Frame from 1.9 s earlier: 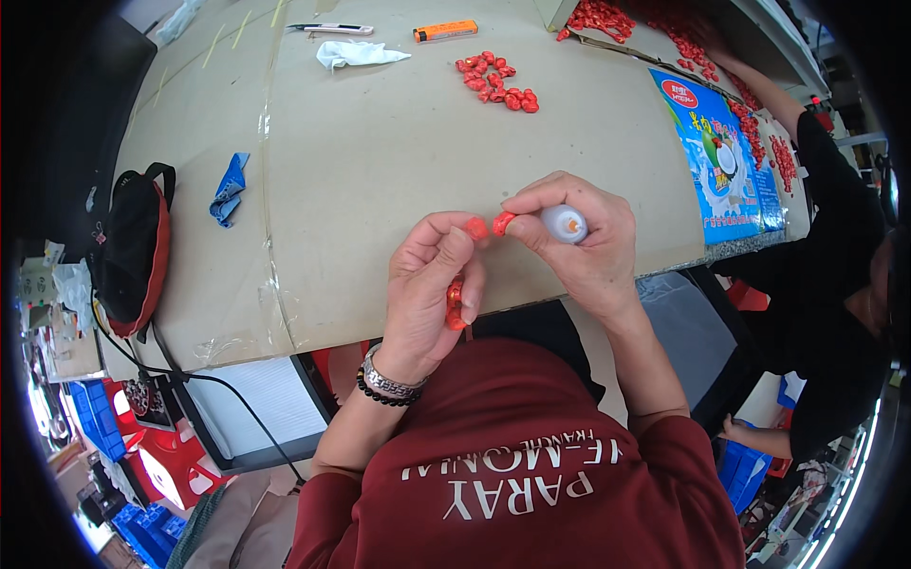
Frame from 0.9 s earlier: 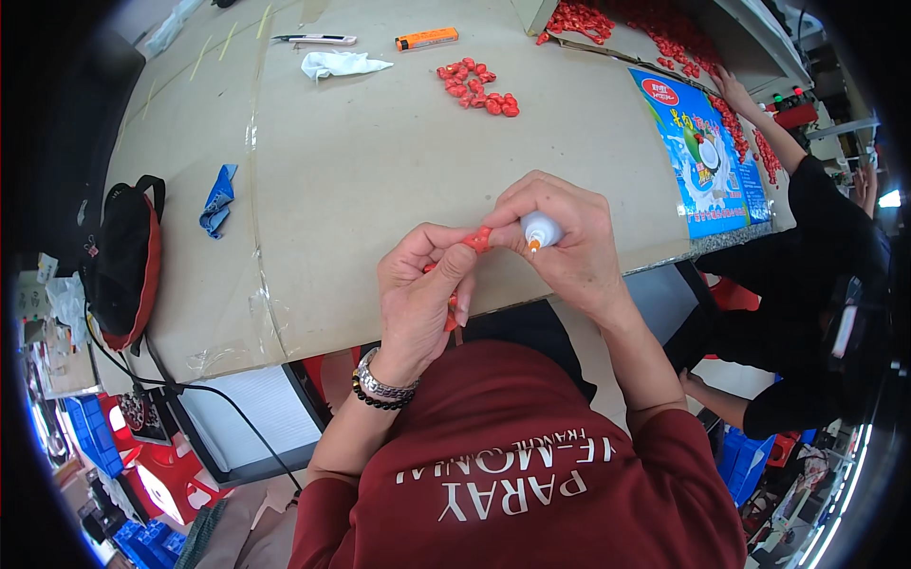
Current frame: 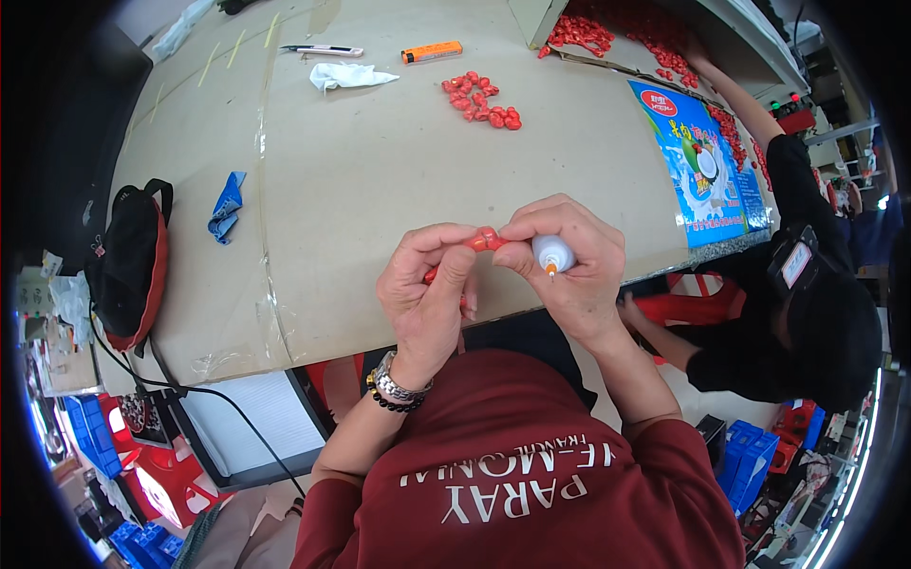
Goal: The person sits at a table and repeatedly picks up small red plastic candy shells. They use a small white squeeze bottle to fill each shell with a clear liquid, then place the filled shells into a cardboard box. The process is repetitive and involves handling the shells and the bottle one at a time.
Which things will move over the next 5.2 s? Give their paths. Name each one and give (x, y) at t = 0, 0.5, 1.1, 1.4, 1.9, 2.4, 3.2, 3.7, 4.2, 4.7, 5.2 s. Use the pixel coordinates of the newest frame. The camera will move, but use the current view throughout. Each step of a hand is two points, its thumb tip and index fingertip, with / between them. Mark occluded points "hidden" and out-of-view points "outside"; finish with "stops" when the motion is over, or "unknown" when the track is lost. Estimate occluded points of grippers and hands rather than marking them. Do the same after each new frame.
small white squeeze bottle: (552, 253) (554, 265) (562, 271) (557, 272) (606, 181) (621, 181) (533, 238) (522, 240) stops
red plastic shell with yellow tip: (478, 242) (481, 247) (490, 250) (492, 250) (564, 166) (582, 161) stops
red plastic shell: (491, 239) (491, 246) (500, 250) (502, 250) (577, 164) (590, 169) stops
handful of red plastic shells: (431, 275) (433, 278) (439, 285) (438, 285) (428, 290) (445, 296) (431, 302) (434, 306) stops
left hand: (463, 248)/(465, 230) (471, 253)/(470, 240) (479, 257)/(476, 245) (469, 259)/(469, 244) (437, 232)/(446, 203) (422, 220)/(472, 221) (403, 230)/(443, 236) (404, 233)/(448, 242) (402, 231)/(448, 248) (414, 234)/(436, 229) (421, 236)/(439, 225)
right hand: (501, 252)/(511, 235) (493, 264)/(509, 240) (497, 268)/(515, 247) (496, 265)/(511, 248) (572, 175)/(576, 174) (597, 176)/(606, 154) (545, 246)/(547, 223) (538, 254)/(540, 224) (540, 257)/(540, 224) (548, 258)/(548, 226) (542, 253)/(541, 223)

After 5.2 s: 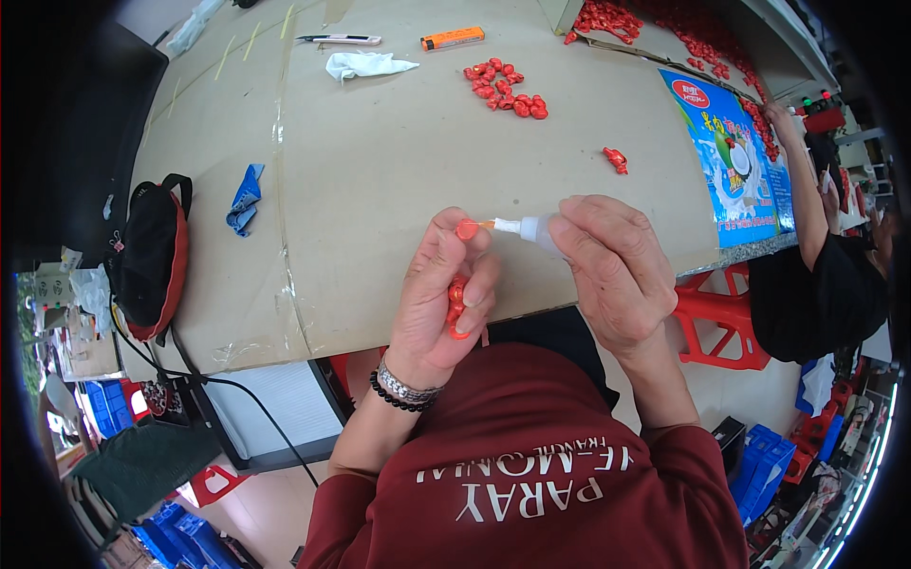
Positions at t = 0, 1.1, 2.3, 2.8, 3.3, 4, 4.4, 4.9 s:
small white squeeze bottle: (547, 230) (552, 238) (551, 236) (550, 242) (543, 244) (584, 110) (558, 135) (565, 137)
red plastic shell: (538, 112) (538, 112) (538, 112) (538, 112) (538, 112) (538, 128) (538, 136) (541, 147)
left hand: (441, 231)/(460, 219) (451, 237)/(458, 217) (461, 241)/(441, 220) (458, 238)/(445, 218) (461, 241)/(453, 223) (438, 238)/(451, 228) stops
right hand: (567, 251)/(566, 221) (574, 255)/(574, 227) (575, 262)/(573, 228) (574, 263)/(574, 233) (570, 267)/(567, 234) (557, 118)/(566, 103) (550, 141)/(550, 128) (556, 147)/(549, 136)

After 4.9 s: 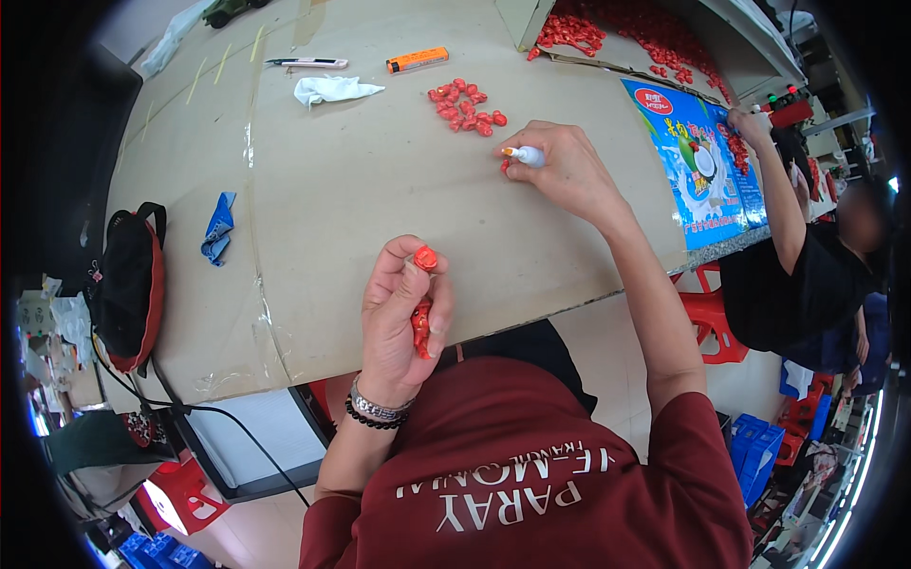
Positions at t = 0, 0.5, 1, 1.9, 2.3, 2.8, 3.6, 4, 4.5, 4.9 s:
small white squeeze bottle: (528, 155) (533, 227) (531, 238) (530, 257) (531, 253) (529, 265) (546, 289) (553, 274) (626, 211) (577, 229)
red plastic shell with yellow tip: (426, 259) (441, 261) (457, 270) (464, 273) (456, 258) (463, 266) (474, 277) (488, 269) (577, 204) (579, 205)
red plastic shell: (505, 166) (473, 250) (472, 260) (472, 263) (471, 257) (475, 266) (485, 278) (499, 268) (588, 202) (589, 203)
handful of red plastic shells: (421, 324) (438, 329) (449, 332) (423, 301) (446, 327) (452, 328) (428, 312) (438, 299) (416, 284) (423, 303)
left hand: (407, 261)/(422, 253) (432, 265)/(439, 249) (453, 276)/(453, 262) (462, 277)/(462, 265) (428, 252)/(457, 270) (440, 256)/(455, 280) (463, 283)/(462, 292) (476, 275)/(472, 269) (408, 228)/(432, 220) (429, 249)/(441, 230)
right hand: (519, 165)/(513, 154) (480, 246)/(481, 236) (477, 258)/(481, 245) (474, 266)/(485, 257) (480, 261)/(478, 244) (482, 270)/(483, 256) (488, 283)/(494, 268) (502, 270)/(506, 259) (602, 208)/(605, 196) (557, 241)/(565, 198)

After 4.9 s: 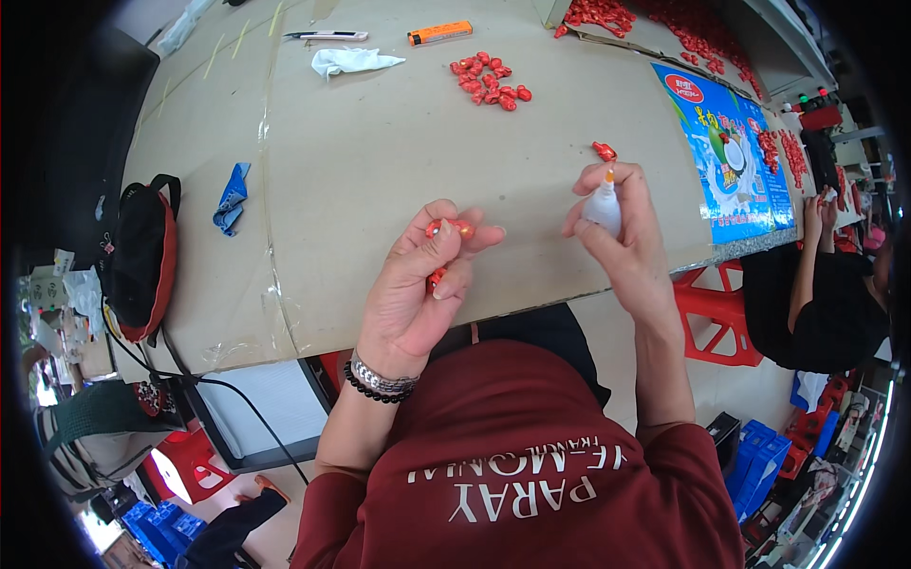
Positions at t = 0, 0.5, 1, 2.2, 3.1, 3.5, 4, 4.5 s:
small white squeeze bottle: (602, 211) (568, 226) (552, 232) (542, 233) (536, 240) (535, 241) (535, 239) (543, 233)
left hand: (444, 221)/(458, 203) (407, 212)/(448, 208) (412, 213)/(459, 217) (422, 219)/(464, 222) (435, 224)/(460, 207) (437, 225)/(464, 206) (442, 225)/(468, 206) (443, 224)/(471, 209)
right hand: (580, 222)/(591, 177) (559, 239)/(574, 211) (555, 241)/(563, 220) (565, 253)/(565, 227) (560, 258)/(563, 233) (560, 248)/(559, 240) (563, 247)/(564, 237) (570, 257)/(573, 232)

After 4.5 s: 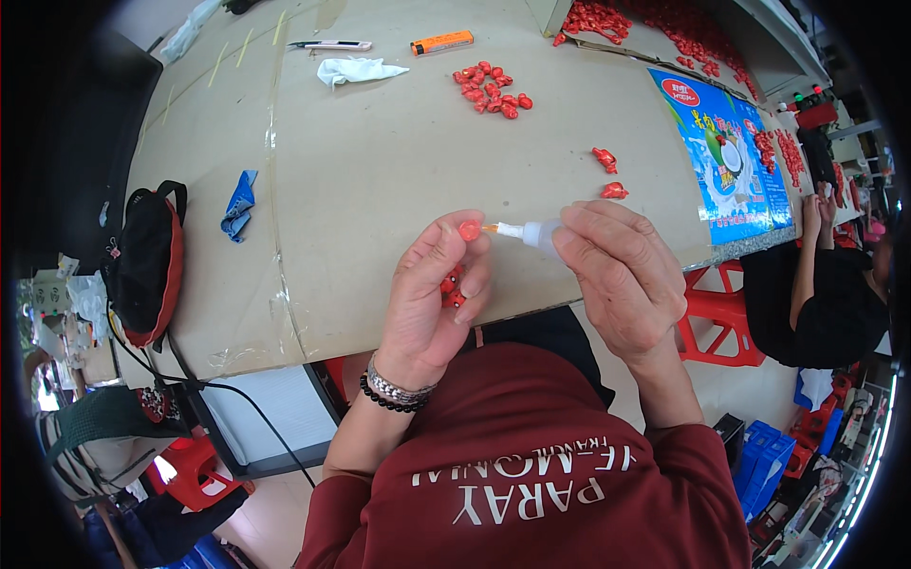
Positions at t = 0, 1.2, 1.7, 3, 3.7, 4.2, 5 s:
small white squeeze bottle: (545, 236) (550, 235) (545, 232) (593, 204) (542, 88) (571, 93) (581, 167)
red plastic shell with yellow tip: (470, 230) (469, 232) (463, 230) (455, 225) (456, 223) (470, 205) (466, 202)
red plastic shell: (525, 102) (525, 102) (525, 102) (525, 102) hidden hidden (521, 168)
handful of red plastic shells: (453, 287) (452, 292) (452, 292) (441, 286) (445, 285) (457, 256) (453, 252)
left hand: (448, 229)/(474, 215) (453, 233)/(468, 216) (455, 234)/(457, 213) (439, 229)/(454, 215) (443, 228)/(460, 217) (456, 202)/(471, 202) (452, 200)/(467, 199)
right hand: (571, 259)/(573, 234) (578, 264)/(576, 232) (574, 265)/(571, 234) (588, 214)/(596, 172) (530, 106)/(524, 86) (556, 104)/(551, 94) (544, 160)/(545, 148)

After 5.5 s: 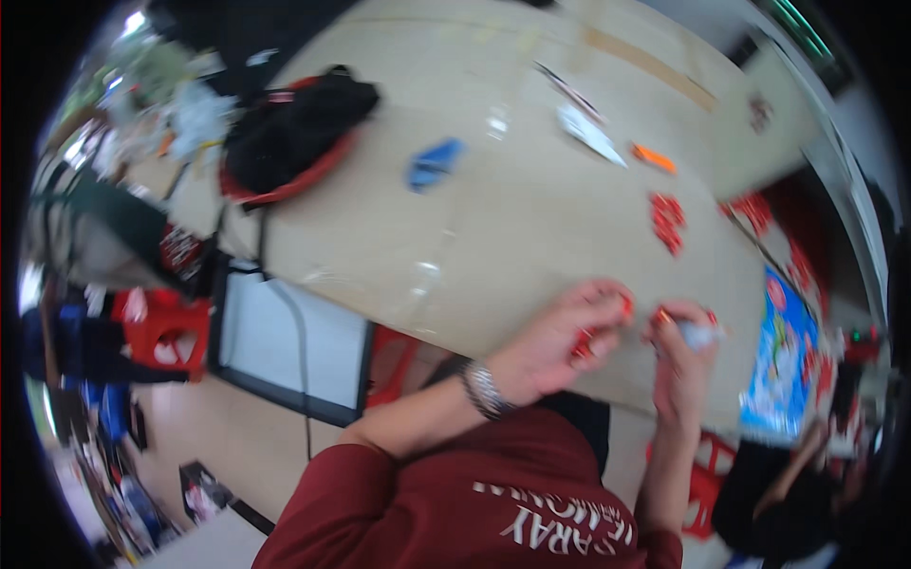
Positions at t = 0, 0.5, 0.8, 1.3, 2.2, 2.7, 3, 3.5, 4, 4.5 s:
small white squeeze bottle: (697, 334) (682, 341) (679, 350) (672, 359) (667, 367) (667, 365) (680, 356) (670, 358) (665, 362) (732, 354)
red plastic shell with yellow tip: (625, 304) (626, 317) (623, 318) (628, 324) (627, 338) (630, 336) (630, 330) (630, 342) (632, 343) (701, 325)
red plastic shell: (663, 316) (651, 318) (648, 322) (646, 328) (642, 342) (642, 340) (642, 332) (645, 340) (645, 343) (712, 332)
handful of red plastic shells: (582, 346) (584, 354) (585, 347) (593, 327) (591, 339) (592, 338) (589, 327) (590, 339) (593, 341) (588, 352)
left hand: (617, 302)/(627, 297) (613, 311)/(625, 306) (614, 315)/(623, 306) (622, 330)/(622, 314) (621, 344)/(622, 331) (624, 341)/(624, 329) (621, 325)/(617, 328) (628, 333)/(612, 345) (628, 336)/(613, 346) (615, 302)/(627, 320)
right hand: (665, 324)/(669, 311) (652, 323)/(649, 318) (642, 328)/(648, 322) (639, 336)/(644, 331) (629, 351)/(639, 350) (631, 351)/(640, 346) (642, 343)/(651, 328) (634, 342)/(639, 339) (633, 346)/(639, 345) (712, 334)/(717, 331)

